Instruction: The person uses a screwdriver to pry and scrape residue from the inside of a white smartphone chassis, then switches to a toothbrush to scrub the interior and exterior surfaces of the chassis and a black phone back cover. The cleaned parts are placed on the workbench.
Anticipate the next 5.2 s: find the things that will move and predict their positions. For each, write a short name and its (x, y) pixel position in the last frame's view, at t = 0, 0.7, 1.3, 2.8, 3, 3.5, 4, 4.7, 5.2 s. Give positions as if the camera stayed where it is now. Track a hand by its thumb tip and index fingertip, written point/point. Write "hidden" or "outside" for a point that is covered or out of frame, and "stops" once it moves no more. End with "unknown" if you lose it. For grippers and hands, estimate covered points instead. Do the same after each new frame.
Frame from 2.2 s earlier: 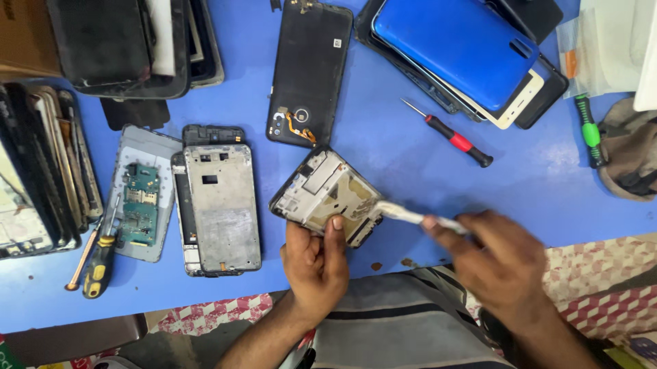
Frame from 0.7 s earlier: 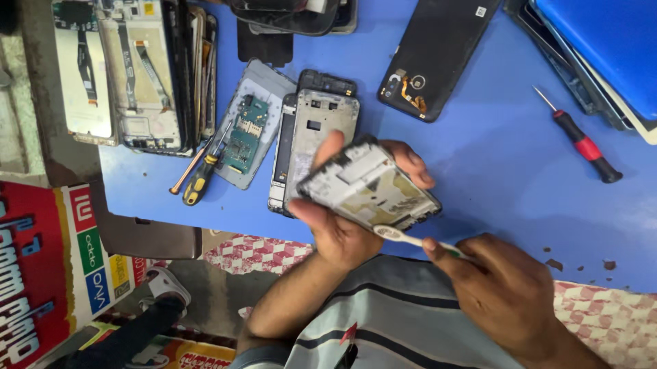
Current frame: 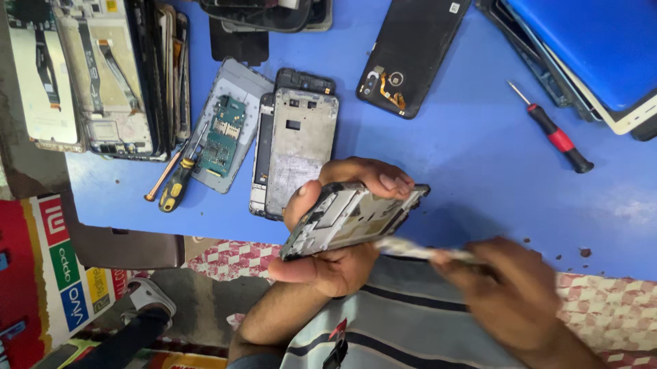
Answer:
white smartphone chassis: (352, 218) (421, 225) (416, 217) (376, 195) (386, 189) (388, 186) (388, 191) (390, 193) (396, 201)
white and green toothbrush: (447, 254) (473, 224) (501, 218) (493, 237) (460, 257) (470, 249) (454, 266) (467, 265) (509, 249)
left hand: (265, 273)/(302, 182) (375, 189)/(437, 161) (383, 208)/(438, 175) (294, 214)/(355, 164) (294, 185)/(355, 141) (301, 169)/(362, 127) (304, 170)/(360, 130) (303, 158)/(357, 119) (312, 155)/(365, 113)
right hand: (459, 246)/(463, 241) (482, 222)/(484, 210) (515, 219)/(516, 211) (510, 256)/(495, 235) (508, 253)/(498, 227) (457, 250)/(480, 242) (461, 258)/(489, 253) (457, 260)/(488, 246) (487, 249)/(512, 209)

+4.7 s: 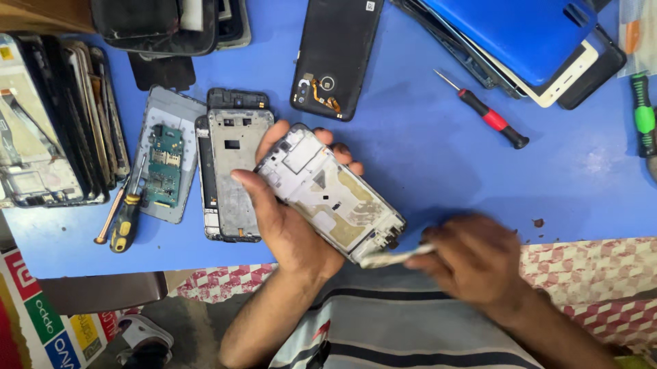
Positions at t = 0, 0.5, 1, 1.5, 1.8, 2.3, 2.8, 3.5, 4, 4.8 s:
white smartphone chassis: (330, 195) (339, 201) (355, 211) (335, 182) (322, 177) (322, 177) (326, 175) (318, 177) (312, 172) (309, 172)
white and green toothbrush: (423, 250) (458, 228) (451, 270) (447, 238) (437, 228) (413, 249) (415, 242) (445, 208) (451, 202) (467, 228)
left hand: (230, 175)/(282, 124) (241, 169)/(291, 116) (289, 169)/(325, 115) (317, 177)/(359, 136) (303, 176)/(350, 144) (307, 180)/(356, 146) (318, 185)/(363, 156) (315, 186)/(351, 154) (302, 181)/(340, 150) (299, 184)/(338, 151)
right hand: (413, 247)/(440, 227) (439, 231)/(455, 188) (425, 260)/(432, 208) (429, 243)/(429, 193) (429, 239)/(410, 224) (425, 236)/(419, 227) (437, 230)/(426, 221) (440, 224)/(427, 219) (444, 220)/(437, 212) (458, 214)/(454, 204)

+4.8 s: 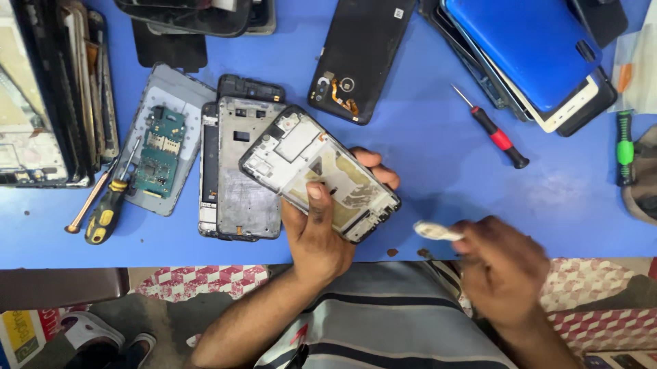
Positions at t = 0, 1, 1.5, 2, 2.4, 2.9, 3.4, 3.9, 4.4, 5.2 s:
white smartphone chassis: (321, 175) (372, 223) (381, 224) (384, 224) (380, 224) (383, 225) (387, 219) stops
white and green toothbrush: (467, 238) (448, 202) (464, 184) (417, 212) (442, 197) (467, 199) (451, 186) (444, 192) (431, 213) (409, 240)
left hand: (314, 188)/(349, 155) (371, 225)/(376, 197) (375, 226)/(374, 207) (377, 223)/(381, 205) (376, 224)/(384, 209) (377, 222)/(389, 204) (381, 218)/(391, 186) (384, 221)/(391, 198) (384, 227)/(391, 204) (388, 232)/(368, 224)
right hand: (458, 224)/(455, 213) (435, 206)/(452, 198) (439, 188)/(451, 193) (428, 197)/(429, 205) (432, 206)/(407, 189) (448, 208)/(428, 199) (434, 201)/(413, 194) (440, 202)/(415, 188) (435, 207)/(411, 188) (419, 232)/(401, 219)

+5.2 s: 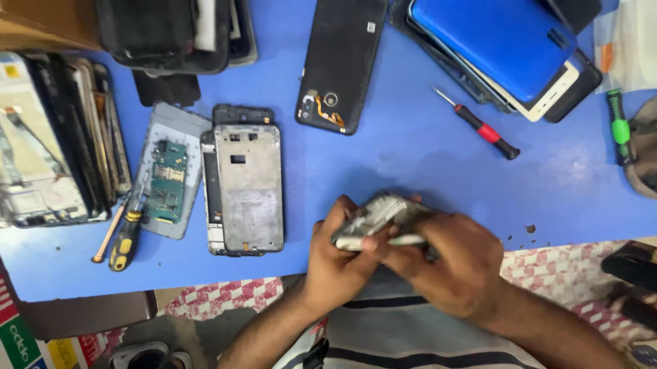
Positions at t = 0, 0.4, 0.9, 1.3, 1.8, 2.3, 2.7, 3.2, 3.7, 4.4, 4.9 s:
white smartphone chassis: (385, 222) (388, 228) (387, 223) (386, 222) (389, 219) (387, 221) (399, 220) (399, 217) (393, 221) (395, 231) (395, 240)
white and green toothbrush: (400, 241) (440, 215) (433, 221) (437, 222) (433, 219) (433, 217) (404, 245) (419, 234) (444, 212) (452, 222) (458, 227)
left hand: (383, 235)/(364, 229) (390, 231)/(372, 233) (388, 229)/(377, 227) (390, 224)/(372, 226) (390, 225)/(370, 227) (389, 229)/(371, 225) (394, 231)/(379, 222) (396, 227)/(377, 226) (394, 226)/(375, 225) (399, 256)/(366, 182) (364, 229)/(377, 198)
right hand: (411, 232)/(389, 220) (398, 237)/(404, 233) (402, 238)/(412, 223) (408, 235)/(394, 221) (410, 236)/(391, 227) (413, 234)/(390, 228) (410, 226)/(402, 224) (424, 217)/(409, 213) (446, 230)/(409, 214) (450, 236)/(420, 216) (444, 236)/(408, 222)

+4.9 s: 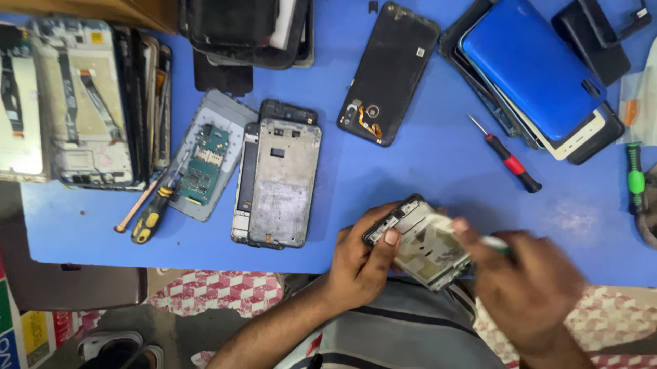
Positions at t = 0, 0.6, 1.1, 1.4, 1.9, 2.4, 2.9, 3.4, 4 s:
white smartphone chassis: (422, 244) (419, 260) (431, 257) (421, 266) (426, 257) (418, 245) (413, 253) (425, 252) (428, 206)
white and green toothbrush: (485, 239) (504, 234) (540, 202) (477, 222) (485, 225) (454, 243) (454, 237) (461, 227) hidden
left hand: (394, 229)/(408, 203) (397, 231)/(407, 218) (408, 236)/(409, 223) (402, 235)/(401, 232) (406, 234)/(403, 227) (389, 237)/(401, 216) (381, 226)/(396, 211) (397, 222)/(404, 209) (405, 213)/(418, 192)
right hand: (467, 247)/(439, 228) (482, 232)/(474, 215) (497, 209)/(495, 198) (475, 236)/(460, 217) (488, 231)/(467, 206) (454, 246)/(433, 224) (453, 244)/(430, 217) (448, 212)/(430, 188) (389, 202)/(371, 184)

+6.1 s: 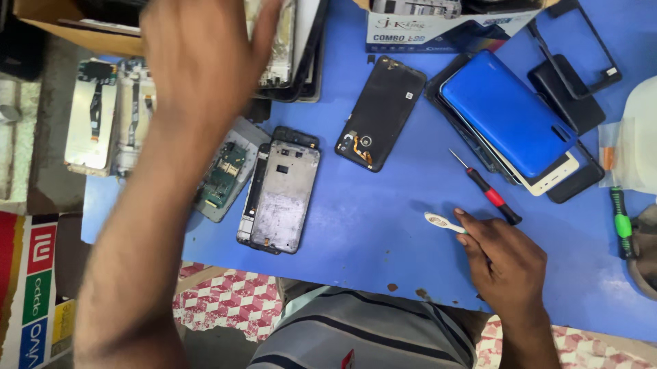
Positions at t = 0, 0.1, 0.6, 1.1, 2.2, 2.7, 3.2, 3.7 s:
white and green toothbrush: (467, 232) (468, 232) (474, 236) (475, 243) (474, 241) (468, 240) (442, 269) (460, 267)
black phone back cover: (381, 114) (381, 114) (375, 172) (380, 209) (392, 205) (392, 205) (410, 233) (403, 238)
right hand: (457, 234)/(459, 209) (457, 232)/(460, 208) (463, 230)/(471, 212) (465, 233)/(473, 217) (461, 235)/(468, 221) (459, 234)/(465, 217) (437, 275)/(421, 257) (462, 273)/(446, 252)

